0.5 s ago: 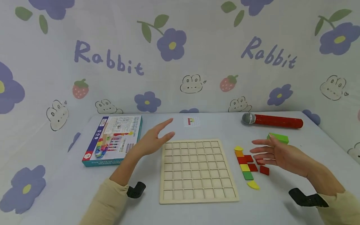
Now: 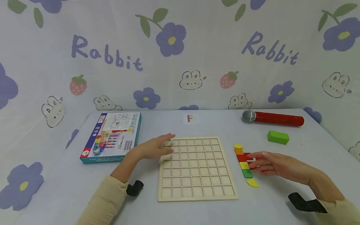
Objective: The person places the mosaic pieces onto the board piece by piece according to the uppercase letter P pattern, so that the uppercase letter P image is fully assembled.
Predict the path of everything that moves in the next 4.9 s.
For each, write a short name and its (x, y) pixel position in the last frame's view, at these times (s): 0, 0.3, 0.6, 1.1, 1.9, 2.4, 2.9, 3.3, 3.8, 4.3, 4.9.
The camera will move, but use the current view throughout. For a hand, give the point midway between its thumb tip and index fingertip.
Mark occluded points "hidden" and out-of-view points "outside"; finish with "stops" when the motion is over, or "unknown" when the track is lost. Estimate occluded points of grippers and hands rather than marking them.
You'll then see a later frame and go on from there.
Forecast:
yellow quarter-circle mosaic piece: (253, 182) (253, 182) (253, 182) (253, 182) (257, 179) (257, 168) (246, 158) (238, 152) (231, 145) (213, 146) (201, 146)
left hand: (178, 140) (178, 146) stops
right hand: (251, 152) (250, 160) (247, 165) (241, 171) (246, 169) (248, 163) (240, 153) (233, 146) (227, 142) (211, 141) (200, 141)

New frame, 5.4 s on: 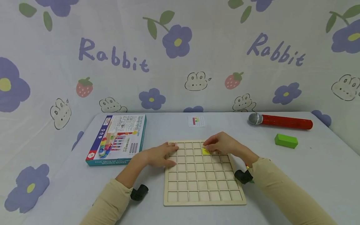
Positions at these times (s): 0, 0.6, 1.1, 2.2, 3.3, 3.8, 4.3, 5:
orange square mosaic piece: (246, 155) (246, 155) (246, 155) (246, 155) (240, 154) (241, 155) (238, 149) (218, 146)
right hand: (206, 143) (221, 132) (237, 136) (242, 147) (234, 149) (235, 149) (235, 145) (219, 142)

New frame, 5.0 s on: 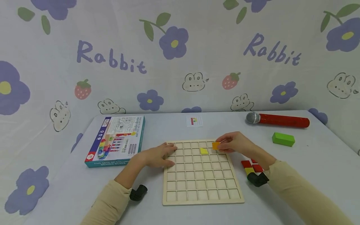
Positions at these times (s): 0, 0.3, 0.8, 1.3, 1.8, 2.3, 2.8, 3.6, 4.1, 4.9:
orange square mosaic piece: (216, 146) (209, 147) (200, 148) (197, 150) stops
right hand: (217, 141) (211, 141) (203, 143) (199, 144) (199, 142) (208, 137) (229, 136) (252, 149) (261, 161) (262, 163)

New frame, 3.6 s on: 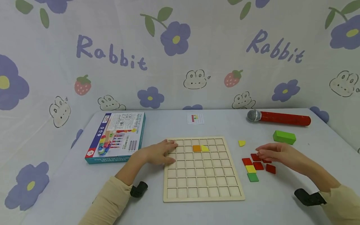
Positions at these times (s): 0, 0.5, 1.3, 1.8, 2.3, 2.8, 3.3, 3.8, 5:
red square mosaic piece: (271, 169) (271, 169) (274, 168) (274, 158) (256, 152) (235, 149) (217, 147) (203, 145) (189, 148)
right hand: (253, 147) (261, 159) (263, 162) (266, 155) (251, 148) (232, 145) (216, 142) (204, 140) (192, 142)

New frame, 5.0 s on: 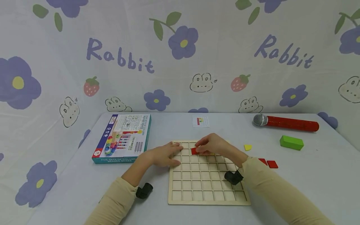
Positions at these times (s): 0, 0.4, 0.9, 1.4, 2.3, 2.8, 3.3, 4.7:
red square mosaic piece: (272, 164) (272, 164) (272, 164) (272, 164) (272, 164) (272, 164) (272, 164) (269, 152)
right hand: (197, 145) (197, 144) (202, 142) (220, 141) (246, 142) (253, 141) (258, 148) (262, 147)

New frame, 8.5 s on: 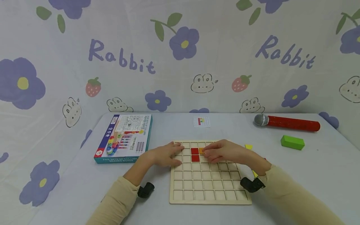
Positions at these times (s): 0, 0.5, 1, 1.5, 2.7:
right hand: (206, 148) (232, 143) (248, 149) (255, 156) (257, 164)

